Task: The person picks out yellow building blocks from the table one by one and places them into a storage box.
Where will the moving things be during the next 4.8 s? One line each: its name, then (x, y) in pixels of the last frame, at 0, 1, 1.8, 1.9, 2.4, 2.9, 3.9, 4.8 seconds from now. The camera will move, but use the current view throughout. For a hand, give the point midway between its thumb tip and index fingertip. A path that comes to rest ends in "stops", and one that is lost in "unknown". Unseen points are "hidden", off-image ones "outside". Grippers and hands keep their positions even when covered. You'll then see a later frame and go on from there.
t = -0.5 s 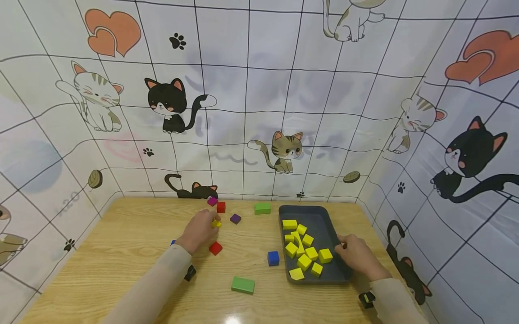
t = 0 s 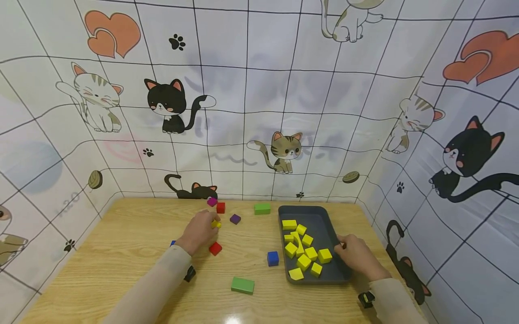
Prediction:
small yellow cube block: (217, 224) (231, 220) (267, 218) (274, 219) (302, 228) (318, 237) (325, 242) (324, 242)
left hand: (221, 226) (237, 222) (273, 221) (278, 222) (305, 230) (323, 238) (330, 242) (277, 232)

